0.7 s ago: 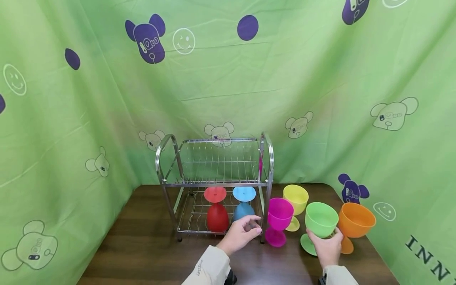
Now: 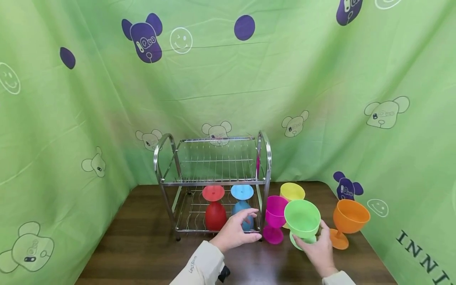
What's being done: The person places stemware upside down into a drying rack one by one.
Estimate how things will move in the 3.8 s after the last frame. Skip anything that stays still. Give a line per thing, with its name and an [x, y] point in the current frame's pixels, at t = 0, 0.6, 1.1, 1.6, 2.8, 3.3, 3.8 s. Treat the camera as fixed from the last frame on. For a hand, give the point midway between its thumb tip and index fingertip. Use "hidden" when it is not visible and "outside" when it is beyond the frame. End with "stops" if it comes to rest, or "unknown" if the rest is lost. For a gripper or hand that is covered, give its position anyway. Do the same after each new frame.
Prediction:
green plastic goblet: [303, 222] [280, 224] [267, 226] [259, 229] [254, 236] [252, 232] [250, 229]
left hand: [272, 223] [266, 222] [268, 222] [266, 224] [257, 236] [253, 235] [248, 237]
right hand: [317, 227] [298, 229] [283, 230] [277, 232] [268, 237] [270, 234] [276, 232]

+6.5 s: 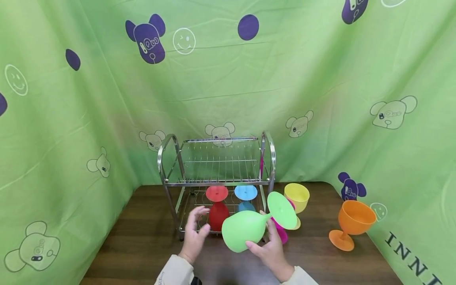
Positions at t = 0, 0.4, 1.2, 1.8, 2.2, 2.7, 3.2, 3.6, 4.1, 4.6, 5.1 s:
green plastic goblet: [251, 227] [250, 228] [242, 227] [225, 224] [216, 220] [202, 215] [197, 206] [193, 211] stops
left hand: [220, 215] [185, 204] [172, 196] [180, 190] [181, 191] [182, 191] [182, 191] [182, 192] [182, 194] stops
right hand: [265, 226] [263, 228] [255, 228] [237, 225] [226, 221] [212, 214] [209, 206] [206, 210] [206, 209] [205, 214] [206, 213]

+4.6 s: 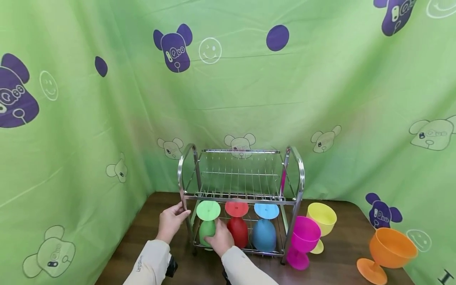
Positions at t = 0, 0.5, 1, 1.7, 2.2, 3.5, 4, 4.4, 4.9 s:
left hand: [200, 207] [200, 207] [201, 208] [199, 211] [196, 216] [279, 260] [298, 253] [301, 248] [305, 243]
right hand: [220, 228] [222, 227] [224, 226] [241, 246] [286, 250] [321, 246] [318, 241] [320, 242] [327, 246]

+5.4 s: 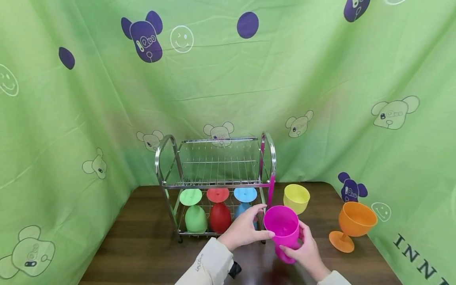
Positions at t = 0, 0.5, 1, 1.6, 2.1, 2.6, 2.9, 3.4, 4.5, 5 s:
magenta plastic goblet: [284, 230] [270, 224] [260, 221] [247, 214] [243, 198] [249, 196] [247, 191] [244, 179] [242, 143] [239, 146]
left hand: [282, 218] [269, 216] [263, 219] [237, 216] [234, 211] [243, 211] [241, 206] [199, 198] [173, 197] [178, 198]
right hand: [299, 233] [288, 228] [273, 223] [257, 217] [271, 206] [265, 196] [262, 192] [259, 180] [254, 142] [251, 145]

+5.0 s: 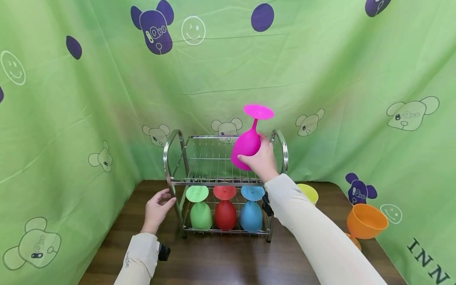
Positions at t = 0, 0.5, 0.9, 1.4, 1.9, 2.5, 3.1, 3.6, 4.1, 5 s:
magenta plastic goblet: [249, 144] [254, 150] [252, 153] stops
left hand: [185, 195] [186, 194] [186, 195] [187, 196] [187, 196] [184, 198] [205, 208] [219, 216] [239, 218] [277, 223]
right hand: [261, 143] [266, 149] [265, 154] [267, 154] [267, 155] [262, 158] [263, 187] [270, 219] [301, 219] [391, 232]

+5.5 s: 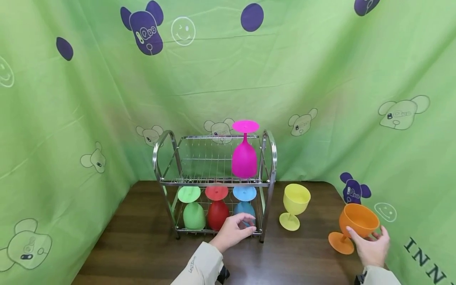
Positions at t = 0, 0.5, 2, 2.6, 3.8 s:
orange plastic goblet: [355, 226] [355, 224] [304, 226] [263, 224] [238, 219]
left hand: [267, 225] [264, 224] [262, 223] [258, 221] [241, 222]
right hand: [378, 226] [364, 221] [319, 226] [280, 224] [252, 221]

